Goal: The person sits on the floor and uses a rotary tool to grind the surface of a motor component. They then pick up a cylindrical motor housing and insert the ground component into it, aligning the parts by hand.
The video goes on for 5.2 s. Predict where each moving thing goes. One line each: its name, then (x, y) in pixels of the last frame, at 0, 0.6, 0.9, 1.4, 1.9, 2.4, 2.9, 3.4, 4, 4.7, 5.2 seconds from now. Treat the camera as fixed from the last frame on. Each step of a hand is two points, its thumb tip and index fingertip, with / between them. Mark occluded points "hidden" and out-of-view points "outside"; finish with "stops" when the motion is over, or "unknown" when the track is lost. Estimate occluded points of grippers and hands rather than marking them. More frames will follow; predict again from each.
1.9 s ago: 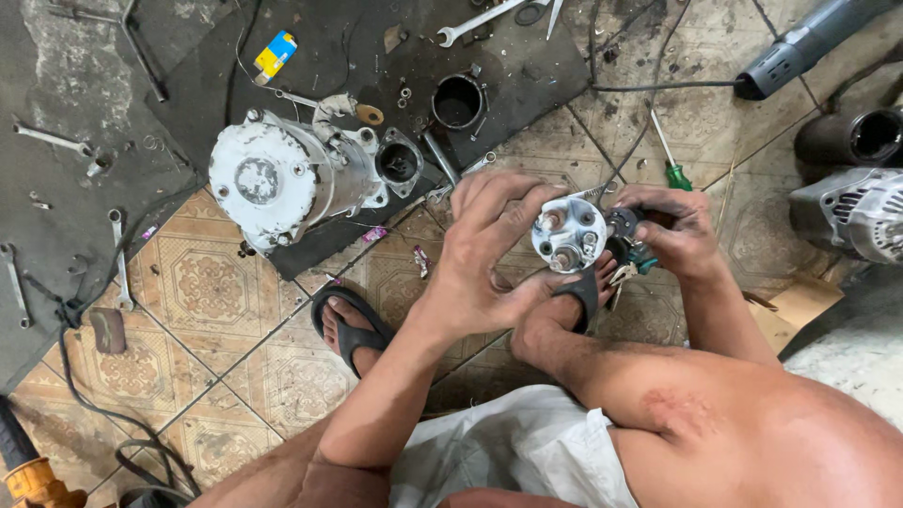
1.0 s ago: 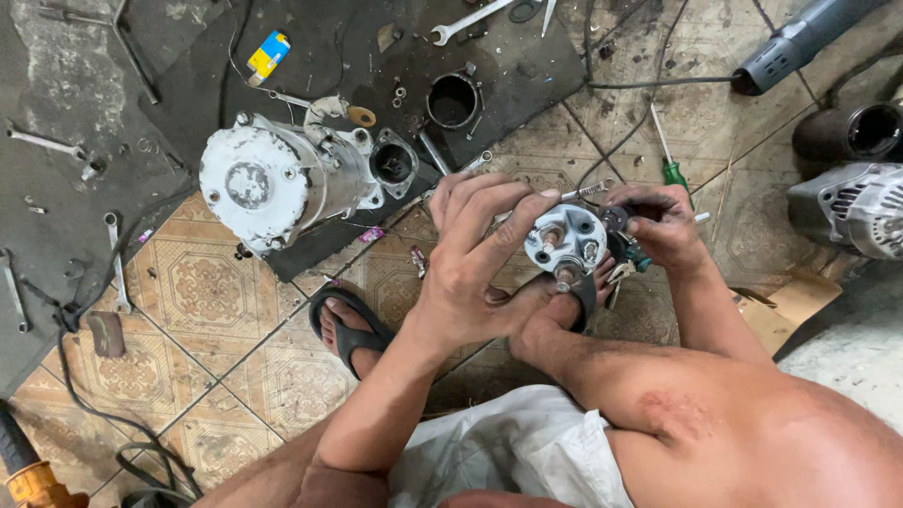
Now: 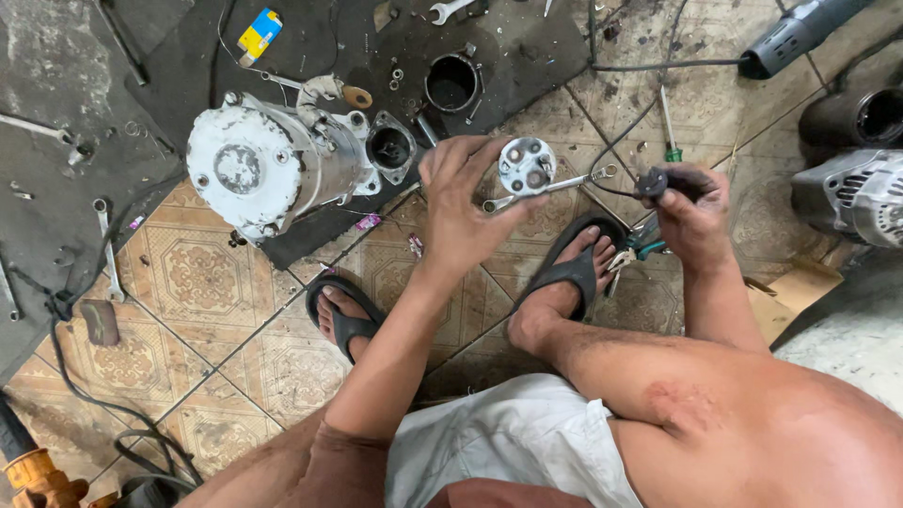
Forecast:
white round solenoid cap with terminal bolts: (526, 167) (534, 143) (519, 153) (520, 153) (517, 148) (515, 144) stops
dark corded pen-shaped tool with metal tip: (653, 183) (669, 162) (659, 167) (658, 166) (657, 167) (654, 168) (652, 167) (608, 177) (593, 166) (592, 158) (589, 155)
left hand: (538, 205)/(508, 145) (544, 166)/(517, 133) (525, 178)/(501, 140) (522, 178)/(505, 139) (532, 173)/(494, 134) (515, 171)/(501, 128) (516, 185)/(486, 153) (506, 209)/(504, 195) (499, 209)/(496, 198) stops
right hand: (667, 197)/(664, 172) (680, 183)/(678, 162) (672, 186)/(669, 167) (669, 185)/(666, 167) (669, 187)/(668, 167) (666, 189)/(665, 169) (659, 187)/(661, 170) (617, 191)/(625, 174) (601, 176)/(605, 157) (602, 168)/(605, 149) (601, 165)/(607, 144)

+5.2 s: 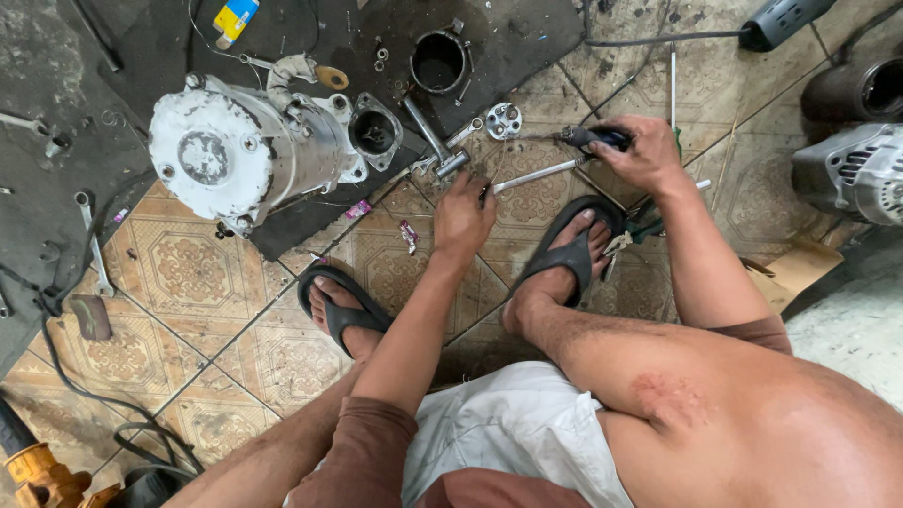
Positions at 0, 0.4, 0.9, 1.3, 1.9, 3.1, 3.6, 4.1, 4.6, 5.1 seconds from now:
white round solenoid cap with terminal bolts: (504, 121) (504, 121) (504, 121) (504, 121) (508, 123) (496, 136) stops
dark corded pen-shaped tool with metal tip: (581, 137) (581, 134) (582, 134) (584, 132) (583, 133) (586, 147) (579, 151) (575, 160) (558, 163) (554, 165)
left hand: (492, 193)/(487, 181) (490, 185)/(486, 173) (492, 195)/(485, 182) (481, 149)/(485, 113) (478, 141)/(506, 96) (493, 163)/(483, 114) (496, 162)/(474, 121) (496, 165)/(481, 126) (497, 169)/(488, 132) (495, 170)/(484, 134)
right hand: (594, 147)/(600, 126) (593, 145)/(596, 125) (594, 144)/(596, 124) (596, 141)/(599, 122) (596, 144)/(597, 125) (596, 157)/(602, 140) (590, 163)/(597, 147) (584, 177)/(592, 155) (568, 181)/(574, 167) (563, 183)/(571, 171)

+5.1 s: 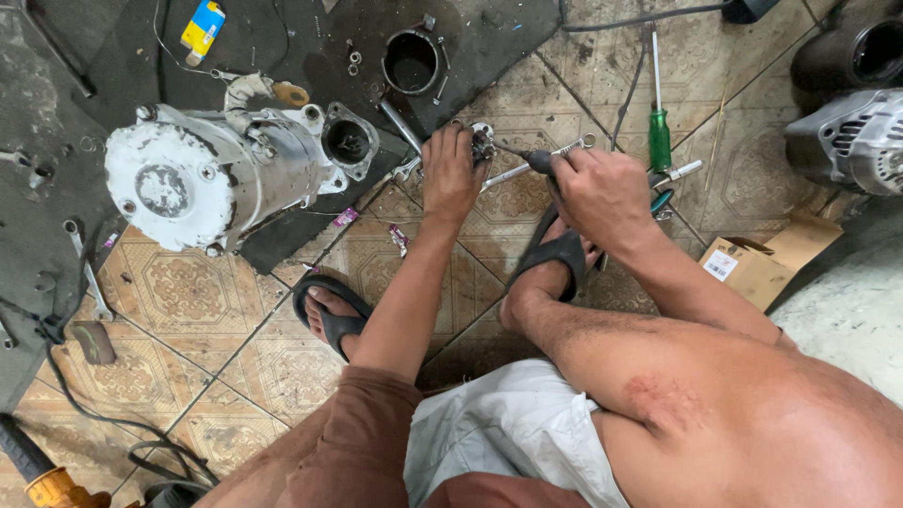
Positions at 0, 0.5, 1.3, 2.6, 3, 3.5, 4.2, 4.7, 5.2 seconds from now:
white round solenoid cap with terminal bolts: (481, 140) (481, 141) (501, 107) (482, 137) (486, 131) (479, 128) (479, 139) (472, 176) (470, 108)
dark corded pen-shaped tool with metal tip: (542, 162) (540, 162) (572, 140) (633, 122) (639, 122) (655, 114) (850, 65) outside outside
left hand: (484, 168)/(470, 132) (485, 169)/(469, 128) (502, 137)/(485, 85) (482, 163)/(467, 115) (490, 163)/(467, 109) (488, 167)/(454, 101) (494, 181)/(450, 107) (486, 220)/(435, 132) (484, 178)/(422, 53)
right hand: (553, 181)/(560, 167) (550, 182)/(558, 165) (584, 164)/(591, 144) (643, 149)/(659, 133) (648, 150)/(665, 131) (664, 142)/(685, 122) (859, 76)/(834, 72) outside outside

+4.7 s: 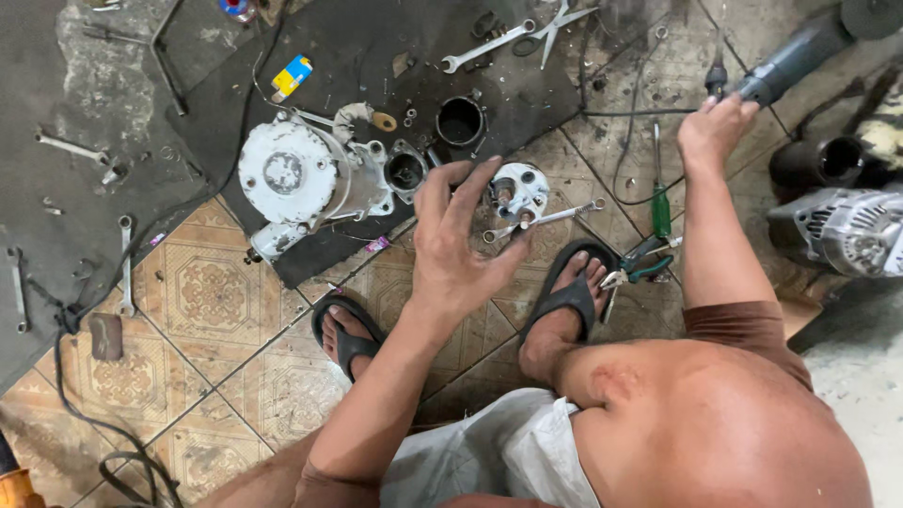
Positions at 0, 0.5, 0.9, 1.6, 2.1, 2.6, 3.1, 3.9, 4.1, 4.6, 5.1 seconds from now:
white round solenoid cap with terminal bolts: (518, 195) (529, 141) (540, 112) (413, 78) (239, 127) (280, 126) (406, 82) outside outside outside outside
dark corded pen-shaped tool with metal tip: (715, 80) (701, 87) (704, 75) (691, 122) stops
white cylindrical solenoid housing with copper core: (267, 243) (267, 243) (267, 243) (267, 243) (266, 238) (265, 234) (264, 230) outside outside (24, 167) outside
left hand: (521, 236)/(495, 159) (528, 197)/(501, 99) (530, 174)/(514, 56) (403, 176)/outside (267, 234)/(193, 73) (280, 195)/(204, 67) (286, 245)/(252, 205) (101, 201)/outside (84, 198)/outside (241, 233)/(218, 131) (208, 262)/(129, 121)
right hand: (714, 89)/(728, 89) (698, 97)/(714, 99) (714, 71)/(741, 49) (579, 27)/outside (330, 225)/(219, 38) (326, 193)/(287, 53) (417, 140)/(402, 11) (371, 49)/outside (346, 22)/outside (294, 74)/outside (248, 91)/outside

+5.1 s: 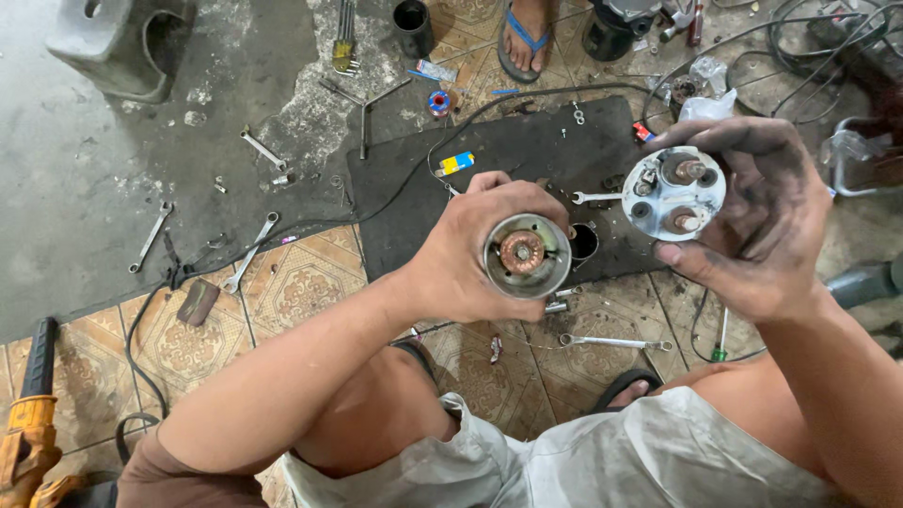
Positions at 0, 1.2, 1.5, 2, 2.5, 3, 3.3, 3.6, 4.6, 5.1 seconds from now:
white round solenoid cap with terminal bolts: (673, 193) (635, 217) (632, 219) (629, 218) (628, 218) (633, 228) (649, 251) (639, 275) (616, 279) (612, 278)
white cylindrical solenoid housing with copper core: (526, 255) (536, 263) (533, 262) (544, 271) (556, 274) (554, 292) (562, 301) (562, 300) (569, 290) (569, 293)
left hand: (540, 313)/(562, 231) (540, 322)/(558, 233) (541, 319)/(556, 235) (549, 326)/(560, 262) (560, 328)/(556, 296) (559, 347)/(565, 305) (557, 361)/(568, 316) (560, 357)/(570, 315) (581, 346)/(564, 303) (579, 344)/(551, 298)
right hand: (661, 250)/(709, 137) (627, 262)/(681, 169) (625, 263)/(681, 167) (645, 282)/(626, 162) (684, 263)/(596, 177) (698, 271)/(615, 184) (701, 298)/(622, 214) (677, 320)/(628, 221) (659, 313)/(605, 239) (657, 316)/(598, 240)

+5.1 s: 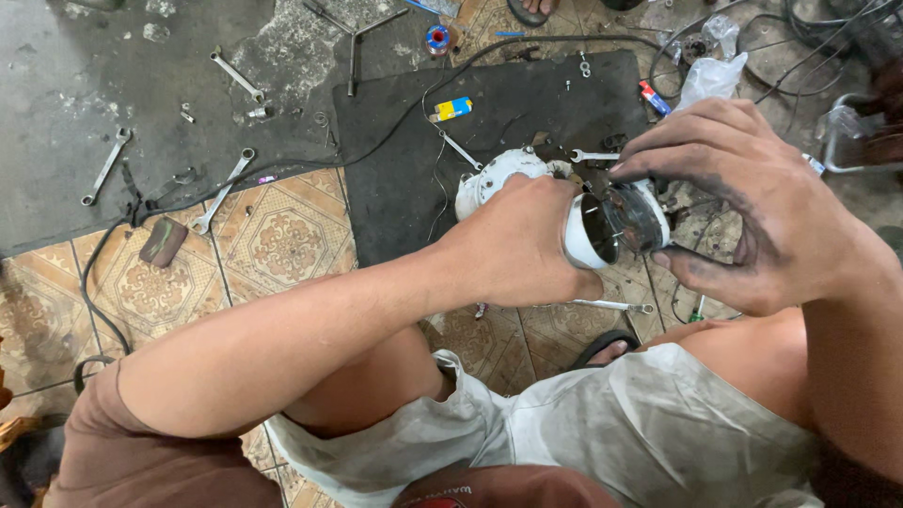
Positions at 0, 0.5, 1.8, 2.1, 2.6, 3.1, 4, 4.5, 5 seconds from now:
white round solenoid cap with terminal bolts: (639, 214) (609, 223) (648, 154) (629, 147) (625, 150) (640, 135) (628, 144) (681, 116) (651, 130)
white cylindrical solenoid housing with copper core: (588, 231) (564, 232) (611, 203) (602, 193) (594, 193) (591, 195) (592, 194) (601, 201) (601, 200)
left hand: (593, 285)/(564, 239) (577, 278)/(569, 221) (671, 264)/(623, 184) (664, 251)/(614, 179) (658, 251)/(617, 188) (650, 257)/(596, 197) (650, 257)/(598, 204) (656, 268)/(593, 211) (662, 264)/(618, 176)
right hand: (680, 257)/(632, 171) (632, 276)/(616, 167) (702, 171)/(654, 117) (687, 154)/(649, 123) (665, 171)/(647, 130) (703, 119)/(651, 126) (693, 128)/(640, 129) (756, 91)/(676, 127) (726, 116)/(645, 122)

